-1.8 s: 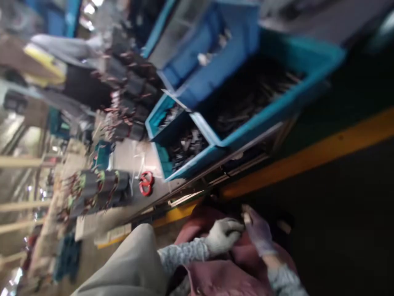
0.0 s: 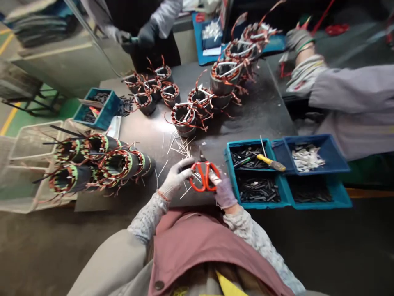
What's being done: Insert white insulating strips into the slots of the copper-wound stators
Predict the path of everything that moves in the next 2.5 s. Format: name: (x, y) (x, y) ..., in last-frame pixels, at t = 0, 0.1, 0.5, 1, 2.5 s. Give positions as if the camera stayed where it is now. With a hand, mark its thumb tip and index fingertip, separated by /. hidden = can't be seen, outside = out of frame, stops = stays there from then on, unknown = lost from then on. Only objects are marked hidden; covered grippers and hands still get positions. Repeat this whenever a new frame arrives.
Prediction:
red-handled scissors: (205, 173) (217, 173) (271, 169) (264, 168) (264, 168)
bunch of thin white strips: (182, 153) (182, 153) (182, 153) (194, 165) (193, 166)
left hand: (190, 167)/(190, 157) (184, 154)/(183, 146) (182, 139)/(185, 134) (193, 149)/(194, 143) (184, 147)/(186, 140)

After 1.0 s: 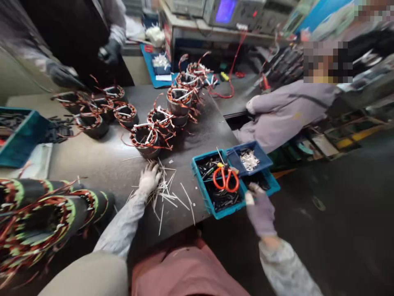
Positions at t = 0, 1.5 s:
left hand: (159, 173)/(159, 165) (148, 171)/(149, 163)
right hand: (242, 193)/(242, 184) (156, 167)/(157, 159)

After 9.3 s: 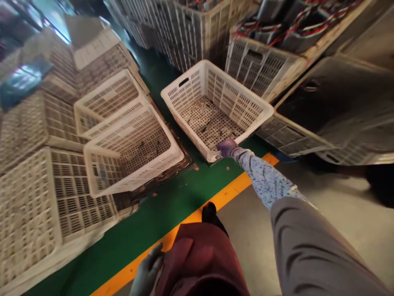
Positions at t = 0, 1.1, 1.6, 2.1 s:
white perforated plastic crate: (214, 112) (249, 201) outside outside
left hand: (165, 256)/(164, 246) (186, 220)/(188, 206) unknown
right hand: (219, 156)/(220, 151) (234, 281)/(234, 271) outside outside

